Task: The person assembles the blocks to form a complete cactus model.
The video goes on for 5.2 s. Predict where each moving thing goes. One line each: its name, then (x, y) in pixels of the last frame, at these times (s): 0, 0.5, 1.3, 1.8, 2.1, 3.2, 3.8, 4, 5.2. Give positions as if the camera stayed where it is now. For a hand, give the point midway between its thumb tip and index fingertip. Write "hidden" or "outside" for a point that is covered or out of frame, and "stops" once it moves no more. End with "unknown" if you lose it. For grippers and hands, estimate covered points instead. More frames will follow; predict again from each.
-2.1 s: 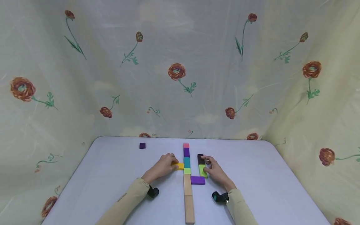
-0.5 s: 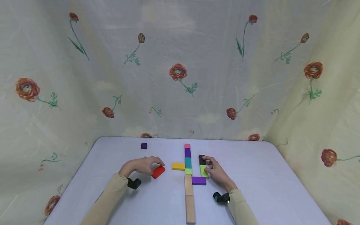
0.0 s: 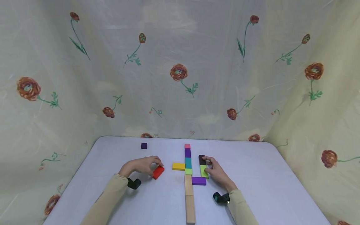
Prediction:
red rectangular block: (158, 173) (159, 171) (164, 159) (165, 158) (169, 157) (172, 158) stops
left hand: (164, 168) (165, 167) (170, 155) (170, 155) (173, 154) (176, 156) (176, 156) (176, 155) (150, 140)

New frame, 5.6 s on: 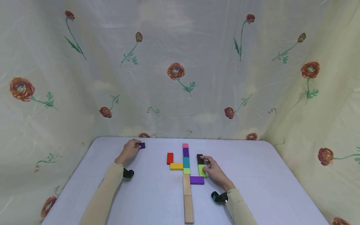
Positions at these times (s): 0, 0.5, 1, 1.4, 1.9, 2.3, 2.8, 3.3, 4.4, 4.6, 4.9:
small dark purple square block: (142, 145) (147, 146) (157, 147) (156, 147) (158, 147) (158, 147) (166, 148) (166, 148) (167, 148) (169, 149) (170, 150)
left hand: (147, 142) (151, 143) (161, 143) (160, 144) (163, 145) (162, 145) (169, 145) (171, 145) (172, 146) stops

